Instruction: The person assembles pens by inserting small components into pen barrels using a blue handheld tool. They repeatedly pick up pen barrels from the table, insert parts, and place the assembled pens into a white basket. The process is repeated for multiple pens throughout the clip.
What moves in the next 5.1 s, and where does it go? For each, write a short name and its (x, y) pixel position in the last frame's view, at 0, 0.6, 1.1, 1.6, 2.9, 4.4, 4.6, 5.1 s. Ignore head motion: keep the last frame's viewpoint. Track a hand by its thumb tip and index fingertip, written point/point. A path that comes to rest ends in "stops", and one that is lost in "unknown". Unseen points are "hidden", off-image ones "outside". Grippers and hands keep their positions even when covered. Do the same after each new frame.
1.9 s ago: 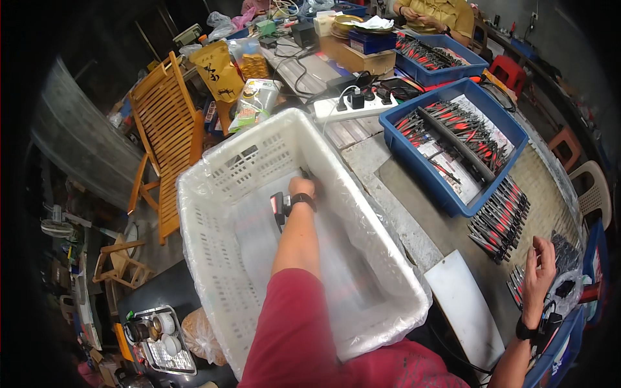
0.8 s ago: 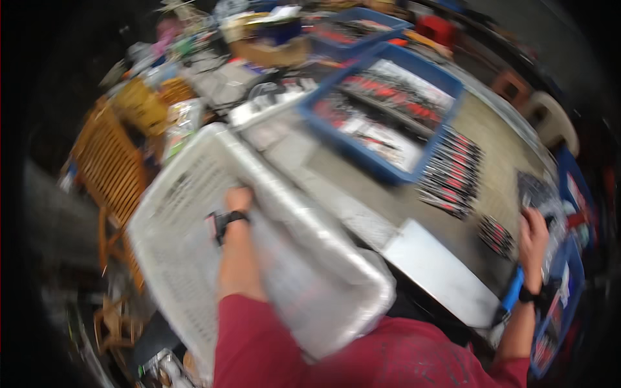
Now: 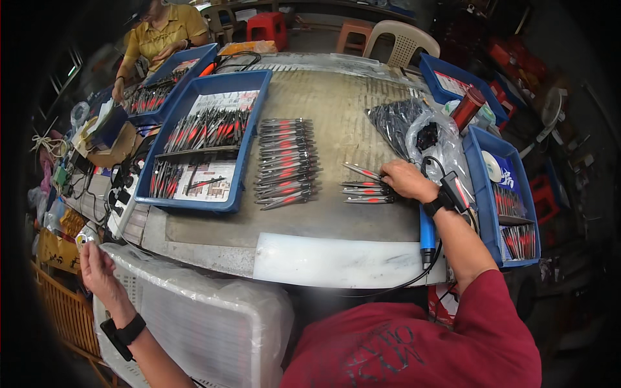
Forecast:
gray and red compass-style pen: (367, 173) (366, 168) (316, 218) (94, 257) (157, 277) hidden hidden hidden
gray and red compass-style pen: (367, 184) (367, 184) hidden hidden hidden (367, 183) (369, 179) (288, 226)
left hand: (90, 244)/(92, 240) (204, 221)/(204, 212) (287, 240)/(297, 220) (99, 240)/(107, 245) (166, 279)/(168, 281) (101, 262)/(101, 251) (194, 240)/(197, 224) (263, 244)/(261, 232)
right hand: (385, 179)/(387, 175) (384, 175)/(387, 172) (321, 225)/(316, 210) (334, 177)/(323, 143) (363, 178)/(357, 167) (384, 191)/(387, 185) (385, 183)/(389, 177) (335, 223)/(315, 200)

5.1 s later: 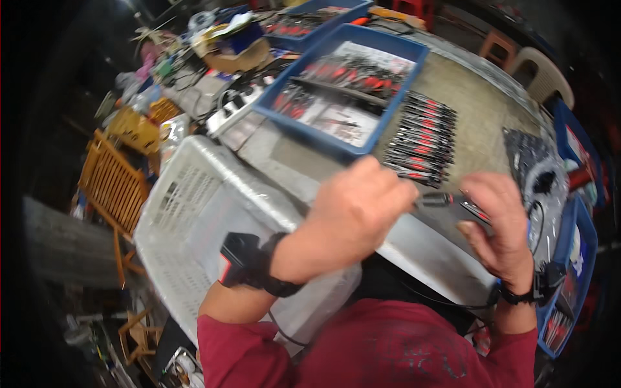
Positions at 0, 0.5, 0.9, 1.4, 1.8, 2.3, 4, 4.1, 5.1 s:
gray and red compass-style pen: (427, 200) (204, 186) (227, 200) (233, 198) stops
gray and red compass-style pen: (479, 205) (479, 205) (479, 205) (479, 205) (479, 205) (479, 205) (227, 201) (229, 203) (240, 199)
left hand: (397, 204)/(403, 192) (212, 180)/(213, 186) (237, 201)/(236, 205) (236, 197)/(236, 201) (231, 194)/(233, 200) (172, 163)/(177, 168) (221, 195)/(222, 200) (223, 198)/(225, 203) (230, 197)/(232, 201)
right hand: (466, 218)/(467, 188) (492, 185)/(491, 168) (488, 186)/(486, 170) (479, 189)/(478, 176) (489, 194)/(486, 184) (507, 211)/(509, 204) (433, 202)/(434, 180) (432, 202)/(433, 181) (452, 214)/(453, 204)

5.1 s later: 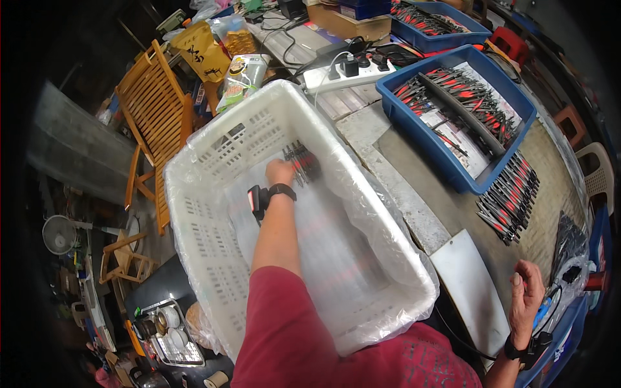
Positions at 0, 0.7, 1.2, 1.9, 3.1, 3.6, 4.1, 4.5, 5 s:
gray and red compass-style pen: hidden (519, 277) (530, 295) (298, 150) (287, 168) (287, 166) hidden hidden hidden
left hand: (288, 161)/(288, 166) (339, 115)/(342, 104) (507, 295)/(527, 281) (310, 145)/(309, 152) (286, 166)/(285, 169) (286, 164)/(283, 167) (292, 120)/(293, 117) (491, 233)/(494, 197) (543, 309)/(553, 286)
right hand: (517, 276)/(519, 267) (523, 290)/(528, 286) (526, 304)/(538, 298) (424, 291)/(422, 275) (391, 298)/(384, 288) (393, 297)/(385, 289) (405, 312)/(405, 304) (514, 318)/(523, 309) (528, 329)/(537, 324)

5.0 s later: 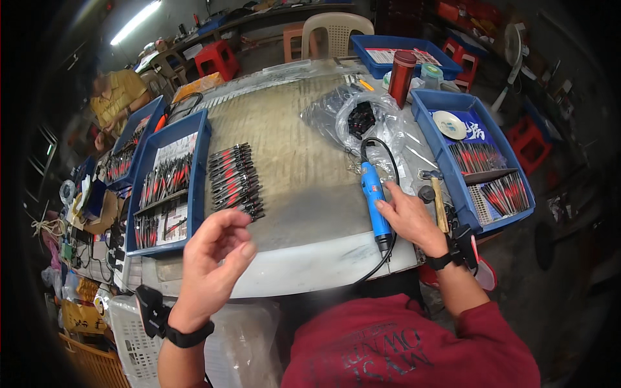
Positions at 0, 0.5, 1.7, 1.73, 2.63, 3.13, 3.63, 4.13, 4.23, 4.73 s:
blue electric screwdriver: (375, 201) (373, 200) (434, 207) (434, 207) (404, 193) (426, 194) (432, 196) (432, 188) (432, 184) (428, 188)
left hand: (253, 248)/(246, 221) (244, 127)/(240, 113) (375, 256)/(370, 233) (382, 259)/(378, 234) (368, 254)/(360, 229) (358, 256)/(347, 237) (343, 253)/(338, 248) (337, 256)/(333, 255) (333, 257)/(332, 257) (332, 263)/(330, 263)
right hand: (380, 204)/(390, 184) (364, 210)/(381, 183) (442, 206)/(439, 181) (444, 206)/(441, 181) (413, 179)/(393, 168) (444, 176)/(424, 171) (445, 180)/(425, 175) (431, 176)/(412, 168) (432, 166)/(413, 163) (429, 165)/(409, 160)

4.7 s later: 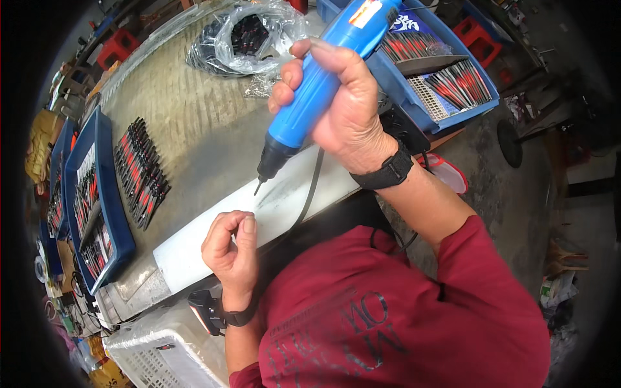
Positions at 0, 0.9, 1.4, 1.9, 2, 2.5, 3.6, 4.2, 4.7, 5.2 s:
blue electric screwdriver: (325, 76) (280, 74) (245, 77) (309, 66) (313, 68) (323, 109) (313, 97) (320, 102) (320, 104) (309, 113)
gray and red compass-style pen: hidden hidden hidden hidden (149, 210) (149, 210) (149, 210) (160, 195) (156, 190) (248, 236)
left hand: (247, 220)/(245, 219) (403, 253)/(404, 244) (421, 261)/(422, 249) (340, 245)/(343, 228) (310, 235)/(312, 228) (282, 200)/(262, 175) (181, 197)/(172, 188) (167, 200)/(156, 194) (165, 202)/(153, 193) (260, 246)/(265, 248)
right hand: (323, 45)/(295, 50) (275, 45)/(254, 46) (225, 51)/(220, 50) (300, 44)/(286, 36) (306, 50)/(291, 43) (312, 114)/(281, 90) (306, 83)/(289, 74) (316, 93)/(298, 80) (314, 100)/(299, 81) (302, 118)/(278, 92)

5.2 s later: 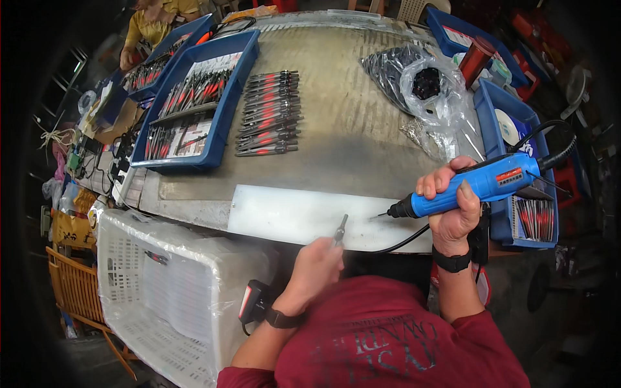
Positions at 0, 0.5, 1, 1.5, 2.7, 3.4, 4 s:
blue electric screwdriver: (469, 187) (451, 193) (437, 198) (420, 204) (402, 208) (399, 206) (395, 202)
left hand: (341, 248)/(342, 251) (340, 249)/(346, 259) (343, 247)/(349, 258) stops
right hand: (466, 188)/(456, 158) (441, 202)/(436, 163) unknown

